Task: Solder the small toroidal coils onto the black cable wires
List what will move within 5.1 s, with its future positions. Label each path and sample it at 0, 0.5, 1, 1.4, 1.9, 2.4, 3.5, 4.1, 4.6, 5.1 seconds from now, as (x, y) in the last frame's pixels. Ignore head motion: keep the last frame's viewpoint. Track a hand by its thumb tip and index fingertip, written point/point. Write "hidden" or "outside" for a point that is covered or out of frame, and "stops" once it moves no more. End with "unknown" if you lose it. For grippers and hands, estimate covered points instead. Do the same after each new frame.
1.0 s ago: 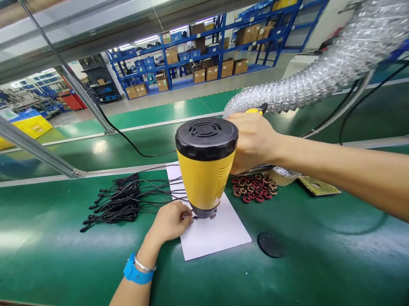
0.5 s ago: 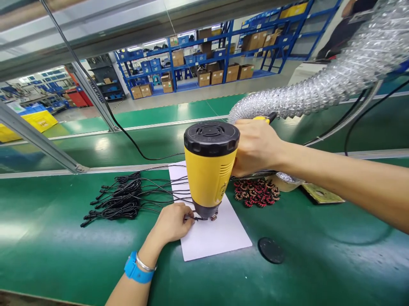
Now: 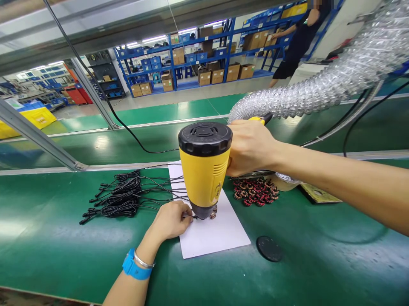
yellow heat gun: (204, 167) (205, 164) (208, 155) (206, 153) (202, 154) (204, 154) (209, 153) (211, 153) (209, 149) (203, 148)
left hand: (189, 218)/(191, 217) (186, 211)/(190, 211) (190, 211)/(192, 210) (188, 209)/(191, 209) (180, 206)/(187, 205) (179, 207)/(184, 205) (185, 210)/(189, 208) (185, 208)/(188, 206) (184, 204)/(186, 203) (186, 200)/(189, 198)
right hand: (216, 157)/(223, 153) (217, 156)/(224, 151) (221, 147)/(226, 142) (214, 147)/(220, 141) (214, 148)/(217, 142) (214, 148)/(221, 142) (214, 149)/(222, 143) (216, 148)/(220, 145) (214, 146)/(225, 142) (209, 148)/(220, 140)

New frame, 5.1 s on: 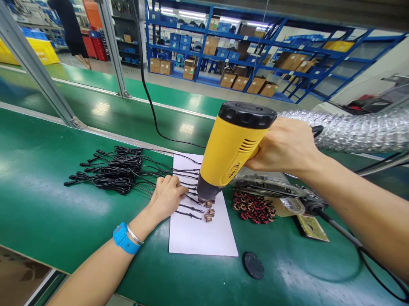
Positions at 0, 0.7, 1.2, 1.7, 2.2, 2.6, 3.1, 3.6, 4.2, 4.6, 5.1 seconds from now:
yellow heat gun: (230, 147) (214, 143) (212, 144) (218, 138) (221, 137) (226, 131) (222, 134) (216, 134) (221, 128) (222, 131) (219, 131)
left hand: (184, 193)/(188, 192) (184, 191)/(186, 192) (184, 193)/(186, 193) (182, 192)/(187, 192) (181, 192)/(187, 193) (179, 192)/(187, 193) (177, 192)/(186, 192) (175, 192)/(186, 189) (174, 192)/(184, 185) stops
right hand: (238, 149)/(252, 145) (226, 147)/(232, 136) (224, 148)/(232, 137) (231, 144)/(242, 133) (232, 144)/(244, 133) (236, 139)/(251, 131) (232, 142)/(243, 132) (227, 141)/(237, 129) (228, 137)/(240, 125) (229, 140)/(242, 127) (226, 140)/(238, 127)

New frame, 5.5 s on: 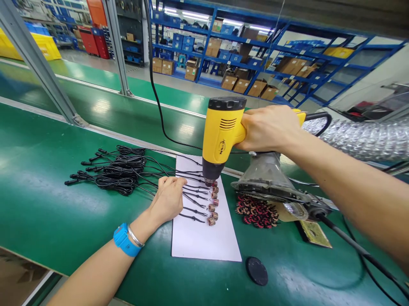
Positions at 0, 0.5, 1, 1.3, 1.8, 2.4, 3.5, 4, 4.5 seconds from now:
yellow heat gun: (224, 133) (226, 128) (226, 130) (229, 123) (226, 124) (222, 120) (223, 116) stops
left hand: (177, 192)/(187, 185) (178, 188)/(187, 184) (179, 188)/(187, 183) (178, 189)/(187, 183) (177, 189)/(187, 183) (177, 188)/(187, 182) (176, 187)/(185, 180) (171, 182)/(178, 176) (171, 180)/(167, 163)
right hand: (233, 142)/(244, 130) (236, 137)/(247, 126) (237, 139)/(249, 129) (239, 132)/(250, 123) (237, 134)/(247, 124) (232, 129)/(243, 121) (233, 125)/(242, 116) (231, 124)/(239, 114) (231, 124)/(243, 113)

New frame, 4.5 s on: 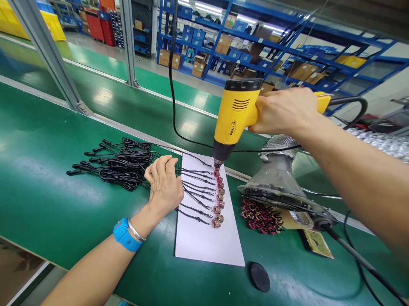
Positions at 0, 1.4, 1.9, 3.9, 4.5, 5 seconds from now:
yellow heat gun: (236, 114) (238, 126) (240, 139) outside hidden hidden
bunch of black cables with coils: (125, 165) (125, 165) (125, 165) (125, 165) (122, 166) (117, 169)
left hand: (179, 178)/(176, 160) (175, 175)/(171, 156) (174, 174)/(171, 155) (145, 159)/(138, 144) (100, 167)/(90, 166) (120, 162)/(119, 158)
right hand: (247, 125)/(262, 113) (253, 136)/(264, 126) (250, 151)/(264, 141) outside (129, 139)/(131, 133) (117, 163)/(117, 162)

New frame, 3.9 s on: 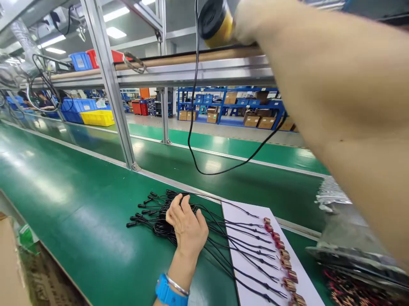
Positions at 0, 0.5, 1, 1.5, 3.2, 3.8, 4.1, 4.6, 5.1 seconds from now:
yellow heat gun: (219, 24) (230, 34) stops
bunch of black cables with coils: (166, 217) (167, 215) (162, 219) (160, 218) (200, 163) (190, 168) stops
large cardboard box: (10, 272) (10, 272) (10, 272) (10, 272) (10, 272) (10, 272) outside hidden hidden
left hand: (195, 211)/(188, 197) (160, 219)/(150, 218) (173, 213)/(170, 209) (158, 220)/(170, 205) unknown
right hand: (233, 19)/(243, 25) (179, 192)/(179, 186) (170, 214)/(168, 213) (194, 226)/(187, 196) (226, 176)/(228, 171) (182, 237)/(179, 224) outside/(162, 294) unknown

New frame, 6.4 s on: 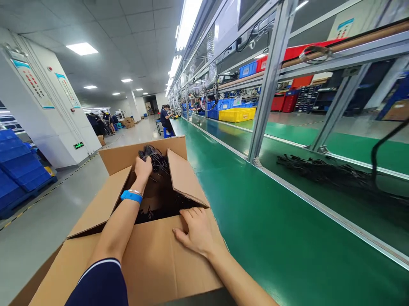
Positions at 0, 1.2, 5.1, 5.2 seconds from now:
large cardboard box: (150, 217) (192, 165) stops
banded bundle of black cables: hidden outside (262, 211) (262, 211)
right hand: (177, 227)/(180, 215) outside outside outside

